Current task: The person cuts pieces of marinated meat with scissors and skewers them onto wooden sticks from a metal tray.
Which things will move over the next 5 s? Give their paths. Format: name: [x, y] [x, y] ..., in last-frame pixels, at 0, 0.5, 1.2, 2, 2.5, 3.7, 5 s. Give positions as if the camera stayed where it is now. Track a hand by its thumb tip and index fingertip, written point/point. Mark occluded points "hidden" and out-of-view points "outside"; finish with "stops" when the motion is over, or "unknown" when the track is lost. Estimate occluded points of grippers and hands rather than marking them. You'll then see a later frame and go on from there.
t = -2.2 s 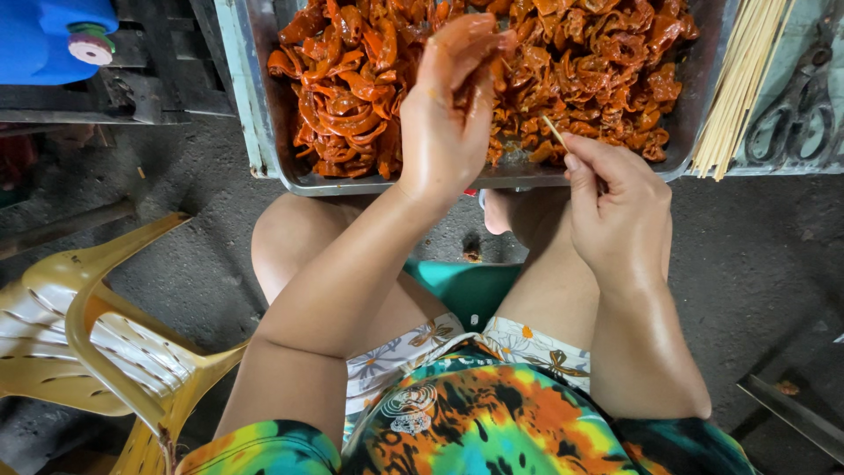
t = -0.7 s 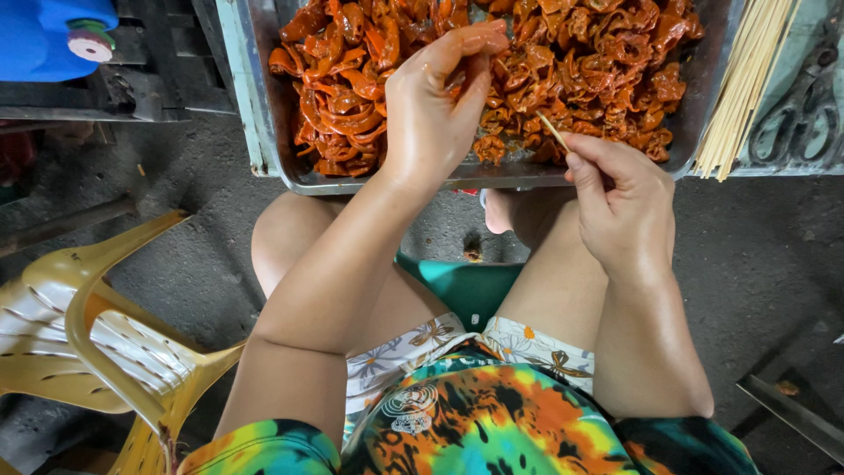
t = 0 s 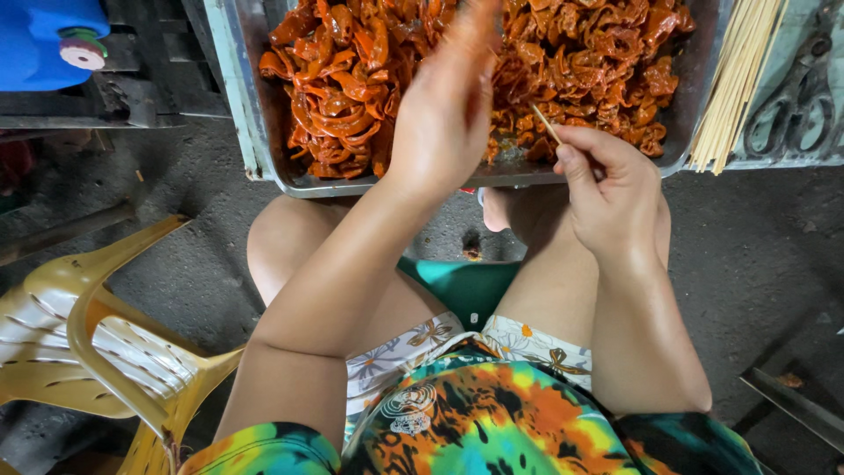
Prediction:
wooden skewer threaded with marinated meat: [520, 87] [477, 86] [542, 68] [546, 70] [545, 75] [523, 108] [538, 95]
curled piece of marinated meat: [475, 50] [477, 47] [551, 95] [554, 96] [555, 102] [540, 131] [561, 129]
orange marinated meat strip: hidden hidden hidden hidden [443, 64] [447, 23] [495, 51]
left hand: [485, 72]/[485, 12] [441, 24]/[466, 9] [428, 76]/[431, 54] [436, 104]/[442, 88] [446, 103]/[451, 90] [441, 37]/[449, 8] [439, 35]/[433, 8]
right hand: [564, 146]/[560, 128] [526, 159]/[514, 146] [559, 134]/[559, 138] [564, 134]/[564, 137] [567, 137]/[564, 138] [560, 159]/[562, 157] [581, 159]/[580, 160]

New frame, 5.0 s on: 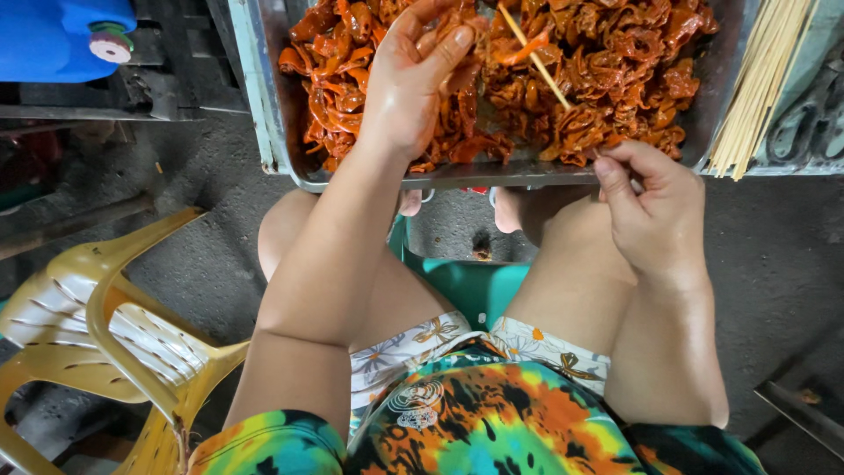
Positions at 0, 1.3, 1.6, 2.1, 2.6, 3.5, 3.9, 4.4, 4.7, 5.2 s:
wooden skewer threaded with marinated meat: [558, 95] [542, 103] [537, 104] [538, 109] [540, 106] [544, 99] [541, 99] [533, 107] [538, 107] [537, 90]
curled piece of marinated meat: [580, 129] [562, 132] [559, 136] [559, 139] [559, 134] [566, 131] [565, 133] [557, 138] [558, 136] [565, 129]
orange marinated meat strip: [517, 50] [504, 61] [503, 68] [502, 69] [515, 77] [521, 69] [519, 71] [515, 87] hidden hidden
small marinated meat piece: [464, 37] [480, 30] [466, 22] [486, 26] [514, 54] [516, 46] [510, 51] [504, 68] hidden hidden
left hand: [462, 32]/[457, 5] [480, 50]/[474, 12] [452, 34]/[441, 17] [471, 37]/[478, 15] [500, 55]/[510, 36] [472, 25]/[475, 14] [457, 26]/[450, 23] [461, 31]/[465, 18] [482, 74]/[513, 35] [546, 103]/[546, 50]
right hand: [600, 161]/[598, 162] [583, 163]/[583, 162] [582, 168]/[584, 169] [583, 168]/[584, 167] [580, 167]/[580, 163] [583, 164]/[587, 167] [581, 165]/[585, 168] [579, 168]/[586, 167] [581, 168]/[583, 167] [579, 163]/[574, 162]

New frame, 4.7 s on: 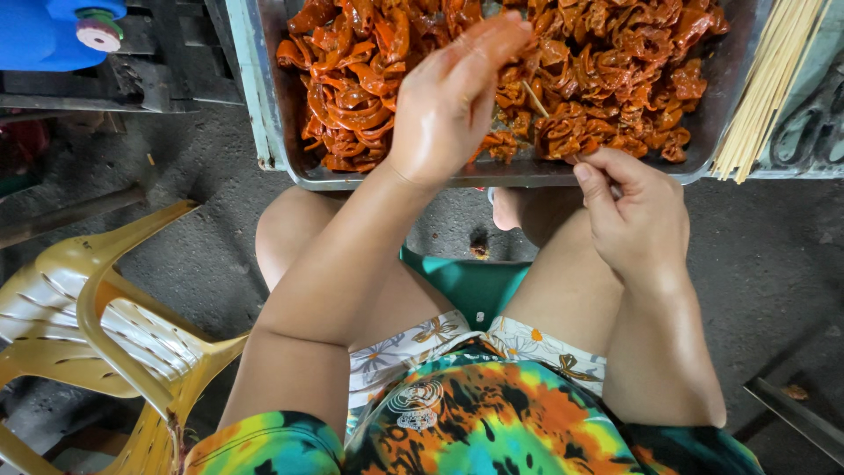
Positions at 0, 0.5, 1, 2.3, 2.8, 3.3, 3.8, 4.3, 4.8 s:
wooden skewer threaded with marinated meat: [539, 104] [538, 86] [572, 65] [543, 95] [559, 91] [599, 81] [616, 76] stops
orange marinated meat strip: hidden hidden hidden hidden hidden hidden [494, 42] [531, 75] [521, 69]
left hand: [482, 70]/[516, 30] [548, 101]/[549, 46] [497, 61]/[489, 11] [472, 27]/[485, 10] [501, 68]/[509, 9] [513, 100]/[513, 87] [483, 47]/[496, 38] [520, 103]/[532, 67] [522, 98]/[522, 75]
right hand: [582, 167]/[584, 166] [580, 162]/[575, 160] [586, 126]/[589, 132] [591, 156]/[593, 155] [599, 154]/[599, 153] [630, 144]/[629, 144] [641, 140]/[637, 144] stops

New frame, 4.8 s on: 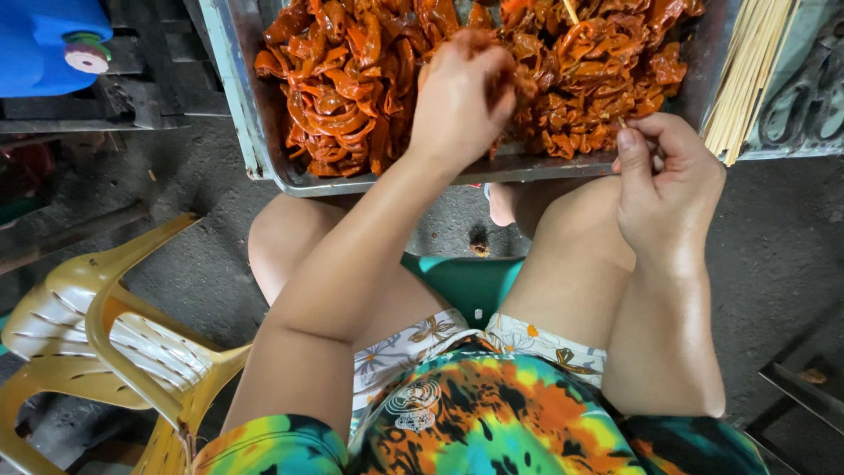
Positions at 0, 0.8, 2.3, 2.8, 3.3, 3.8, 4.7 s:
wooden skewer threaded with marinated meat: [595, 66] [567, 81] [604, 61] [610, 63] [611, 64] [561, 88] [546, 95]
orange marinated meat strip: [501, 63] [505, 19] [588, 35] [596, 37] [595, 36] [547, 73] [532, 84]
thin orange marinated meat strip: hidden hidden hidden hidden hidden [445, 28] [468, 21]
left hand: [504, 92]/[502, 70] [433, 21]/[431, 4] [481, 67]/[480, 41] [492, 89]/[510, 73] [519, 71]/[523, 54] [442, 16]/outside [471, 37]/[468, 13]
right hand: [625, 130]/[622, 134] [609, 142]/[606, 144] [632, 130]/[630, 135] [632, 130]/[630, 137] [633, 130]/[634, 130] [607, 151]/[606, 148] [592, 152]/[592, 148]

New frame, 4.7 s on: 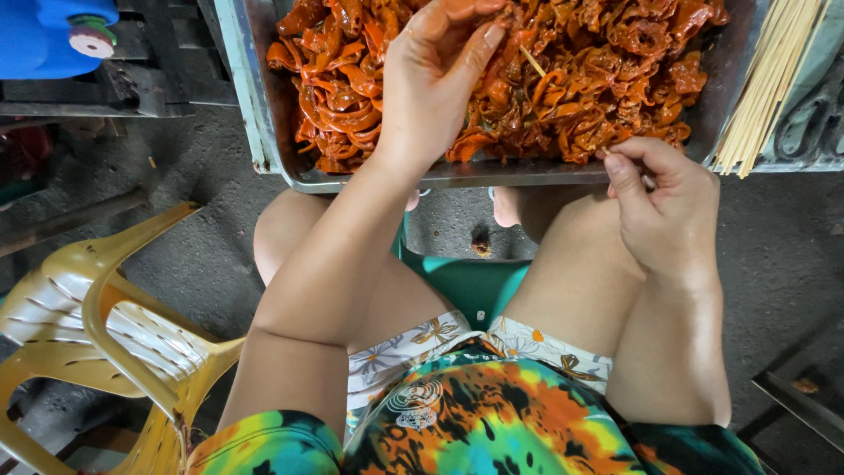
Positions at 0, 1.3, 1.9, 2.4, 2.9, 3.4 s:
wooden skewer threaded with marinated meat: [563, 98] [559, 96] [556, 99] [557, 90] [542, 82] [546, 79]
thin orange marinated meat strip: [491, 18] [484, 12] [487, 18] [507, 20] [506, 26] [507, 16]
left hand: [493, 35]/[491, 10] [477, 30]/[483, 8] [480, 36]/[482, 18] [461, 31]/outside [550, 91]/[531, 25] [574, 125]/[540, 36]
right hand: [608, 157]/[607, 154] [606, 153]/[608, 156] [610, 158]/[613, 159] [602, 154]/[602, 151] [587, 154]/[586, 151] [586, 150]/[586, 148]

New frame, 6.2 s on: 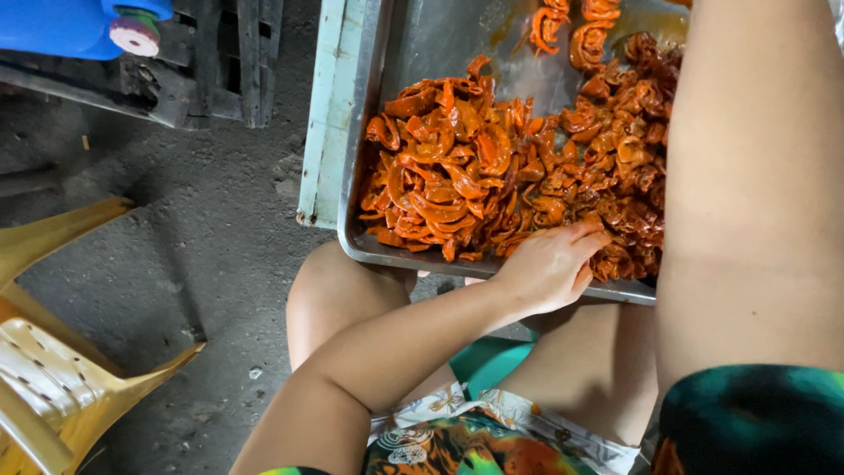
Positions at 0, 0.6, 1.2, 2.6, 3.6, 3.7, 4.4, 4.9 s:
bare wooden skewer: hidden hidden outside [744, 213] [689, 203] [694, 204] [693, 201] [678, 206]
marinated meat slice: hidden hidden hidden hidden hidden hidden [555, 133] [629, 171]
left hand: [586, 268]/[603, 240] [575, 258]/[594, 234] [565, 246]/[579, 230] [551, 180]/[549, 167] [587, 156]/[585, 135] [579, 156]/[576, 141] [546, 169]/[544, 164] [630, 158]/[644, 145]
right hand: outside [733, 175]/[737, 176] [837, 221]/[842, 209] [731, 237]/[731, 224] [687, 244]/[684, 235] [690, 244]/[688, 234] [688, 237]/[688, 229] [686, 255]/[686, 237]

